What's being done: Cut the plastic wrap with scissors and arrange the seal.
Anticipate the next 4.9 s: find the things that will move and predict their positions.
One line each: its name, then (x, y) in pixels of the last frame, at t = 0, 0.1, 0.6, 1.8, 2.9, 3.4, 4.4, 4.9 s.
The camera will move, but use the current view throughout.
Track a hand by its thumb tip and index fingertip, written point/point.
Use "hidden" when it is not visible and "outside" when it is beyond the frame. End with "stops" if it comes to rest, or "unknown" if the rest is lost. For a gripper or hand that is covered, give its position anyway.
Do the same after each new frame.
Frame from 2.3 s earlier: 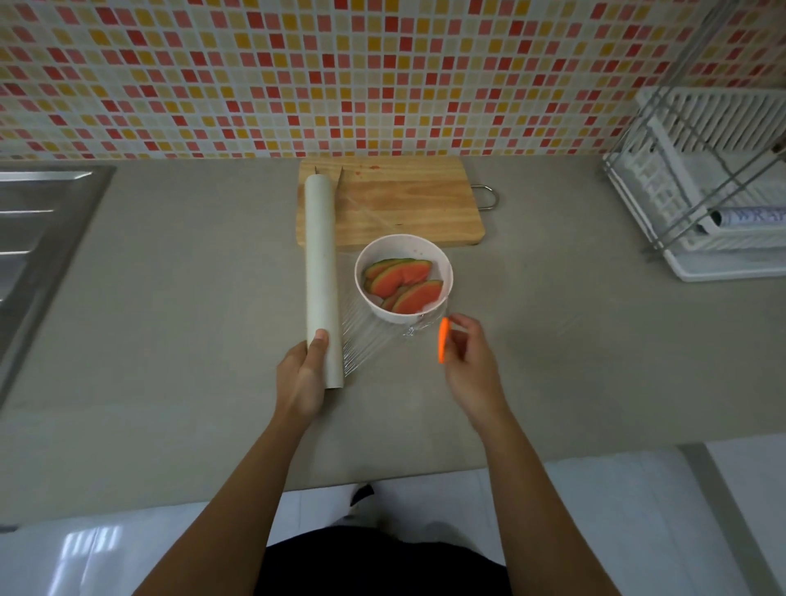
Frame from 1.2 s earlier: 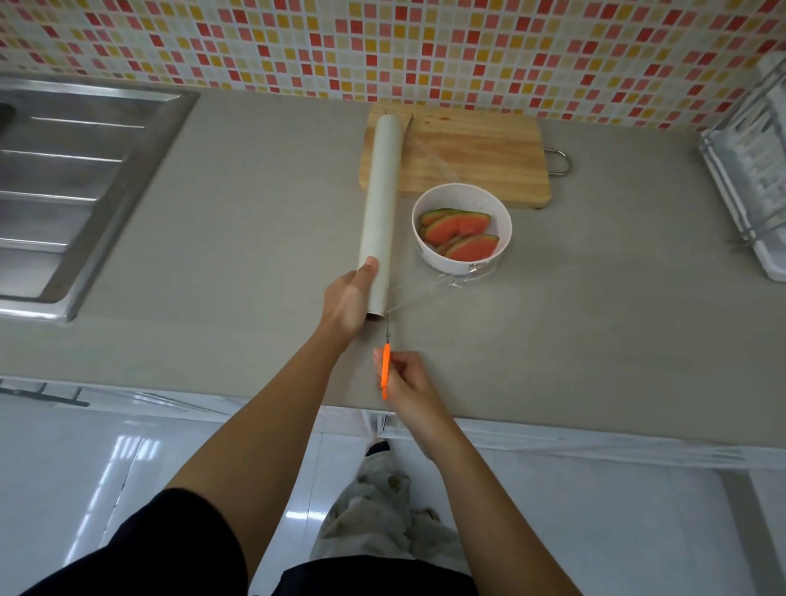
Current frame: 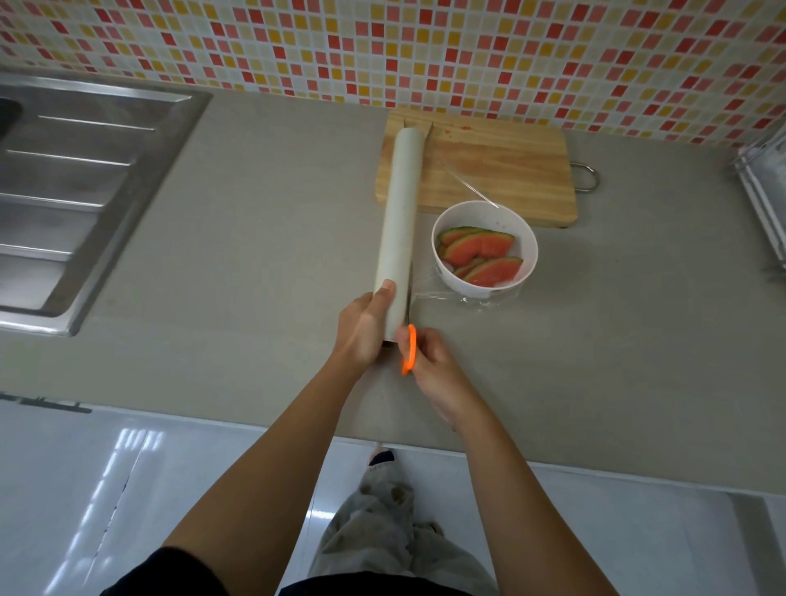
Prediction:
roll of plastic wrap: (399, 230) (399, 232) (400, 237) (392, 242) (374, 244) (357, 250) (317, 261) (298, 252)
orange-handled scissors: (410, 327) (414, 319) (416, 296) (413, 264) (399, 231) (394, 215) (391, 196) (353, 241)
left hand: (390, 283)/(392, 317) (391, 283)/(395, 316) (390, 288)/(402, 315) (381, 289)/(391, 317) (360, 294)/(371, 318) (336, 296)/(352, 320) (273, 303)/(297, 327) (256, 298)/(286, 322)
right hand: (396, 329)/(399, 344) (398, 326)/(402, 339) (404, 296)/(406, 312) (400, 262)/(400, 282) (385, 222)/(389, 253) (379, 207)/(385, 239) (374, 187)/(368, 207) (334, 242)/(334, 267)

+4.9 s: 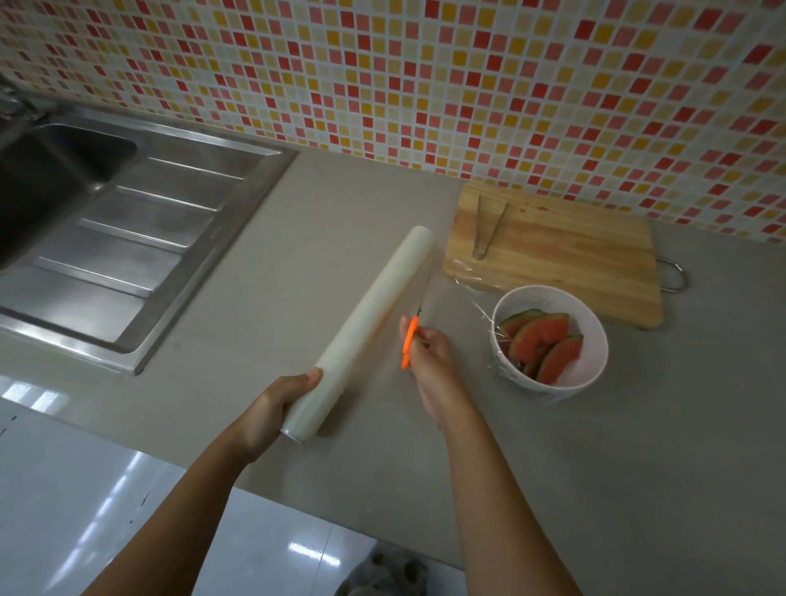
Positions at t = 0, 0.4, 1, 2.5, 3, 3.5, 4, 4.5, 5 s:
roll of plastic wrap: (362, 328) (363, 332) (339, 312) (331, 318) stops
orange-handled scissors: (416, 318) (434, 271) (386, 342) (426, 342) stops
white bowl of watermelon slices: (549, 339) (549, 339) (549, 339) (536, 350) (538, 356) (538, 353) (538, 353) (538, 353) (532, 349)
clear sheet of plastic wrap: (538, 332) (538, 332) (538, 332) (528, 345) stops
left hand: (317, 375)/(340, 402) (315, 378)/(340, 404) (316, 355)/(321, 377) (471, 297)/(508, 335) (487, 306)/(485, 331) (455, 281)/(466, 313) (500, 289)/(489, 312) (493, 293)/(481, 309) (485, 282)/(483, 303)
right hand: (399, 320)/(396, 346) (421, 259)/(429, 294) (380, 346)/(393, 352) (619, 332)/(561, 361) (554, 298)/(535, 316) (587, 297)/(560, 309) (588, 286)/(567, 302) (579, 290)/(567, 302) (582, 282)/(557, 292)

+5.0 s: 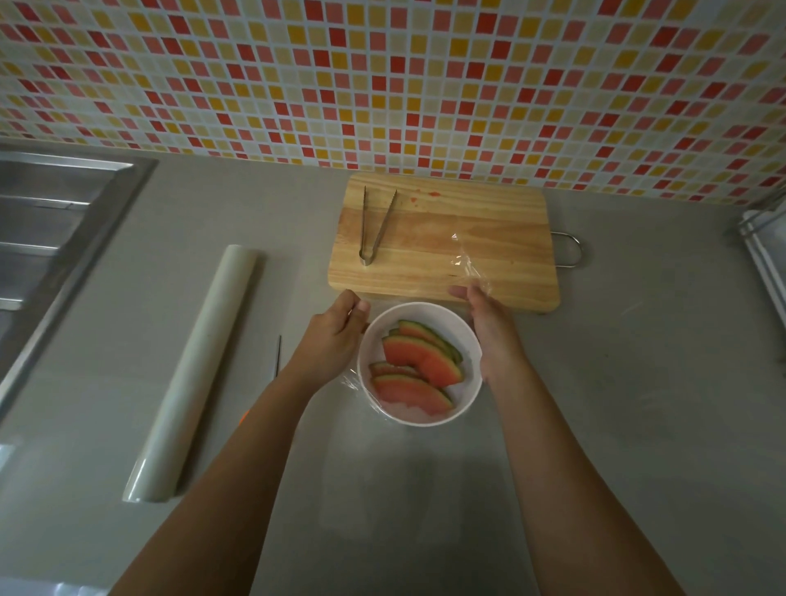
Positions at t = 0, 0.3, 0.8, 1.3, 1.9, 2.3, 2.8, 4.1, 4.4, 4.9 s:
left hand: (362, 298)/(361, 322) (358, 301)/(357, 325) (369, 320)/(376, 329) (365, 336)/(371, 316) (364, 330)/(365, 319) (358, 334)/(366, 325) (358, 317)/(368, 350) (353, 333)/(356, 324) (352, 336)/(357, 321) (352, 341)/(356, 329)
right hand: (469, 279)/(443, 294) (475, 285)/(445, 295) (469, 322)/(455, 315) (473, 319)/(451, 319) (523, 296)/(496, 279) (494, 306)/(444, 333) (465, 341)/(459, 355) (525, 318)/(490, 301) (517, 315)/(463, 301) (492, 301)/(436, 322)

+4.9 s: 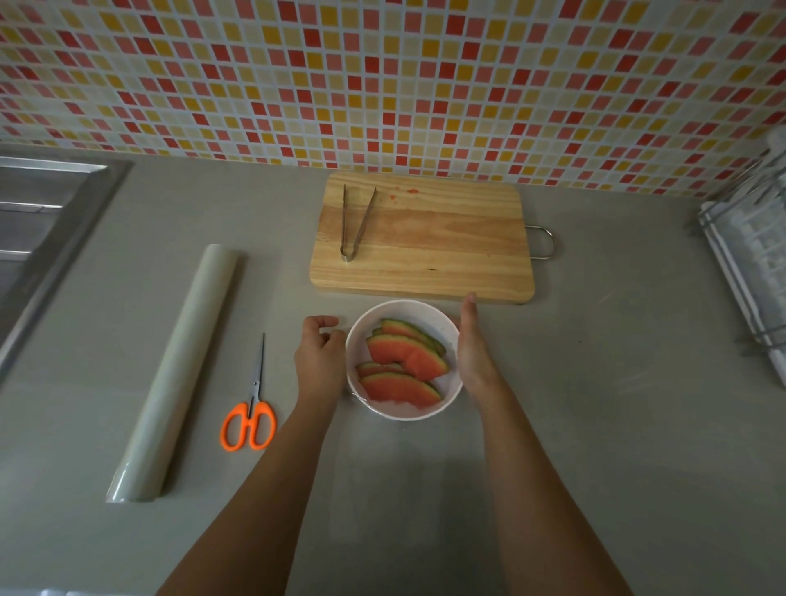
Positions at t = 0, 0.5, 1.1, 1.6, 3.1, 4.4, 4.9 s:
white bowl of watermelon slices: (404, 359) (402, 359) (401, 359) (403, 360) (399, 346) (392, 342) (394, 351)
clear sheet of plastic wrap: (404, 358) (401, 358) (399, 358) (399, 361) (399, 345) (392, 342) (394, 351)
left hand: (334, 335)/(338, 324) (320, 320)/(326, 330) (335, 321)/(336, 365) (330, 343)/(333, 349) (328, 355)/(368, 334) (313, 327)/(321, 322) (285, 299)/(300, 287)
right hand: (468, 290)/(415, 314) (451, 297)/(419, 325) (446, 306)/(424, 333) (449, 304)/(428, 326) (458, 313)/(439, 323) (453, 355)/(438, 360) (474, 328)/(455, 352)

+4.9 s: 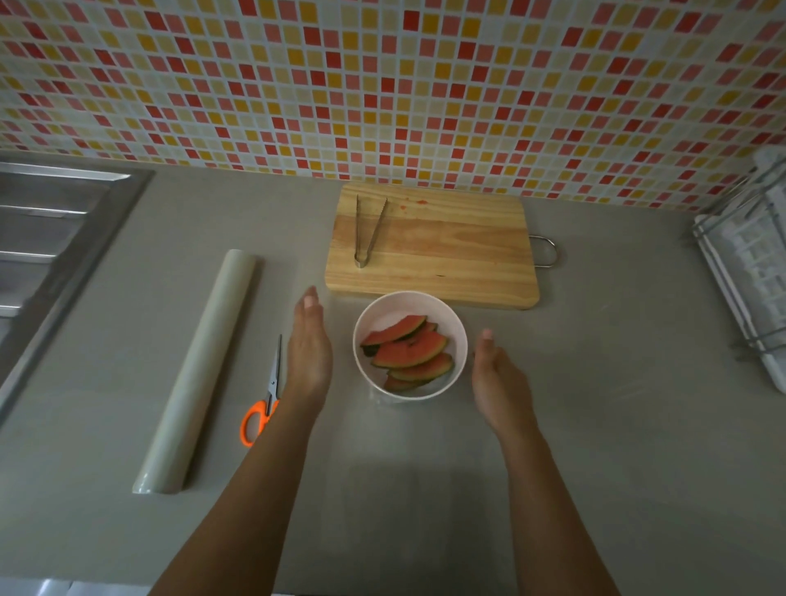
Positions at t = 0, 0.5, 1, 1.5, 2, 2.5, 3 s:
left hand: (307, 300)/(319, 290) (320, 285)/(350, 283) (361, 284)/(405, 303) (339, 310)/(374, 302) (357, 296)/(403, 310) (314, 304)/(357, 311) (336, 324)/(363, 328)
right hand: (485, 330)/(465, 354) (479, 309)/(455, 301) (461, 281)/(418, 299) (483, 338)/(456, 329) (470, 308)/(435, 300) (508, 327)/(470, 319) (513, 329)/(472, 329)

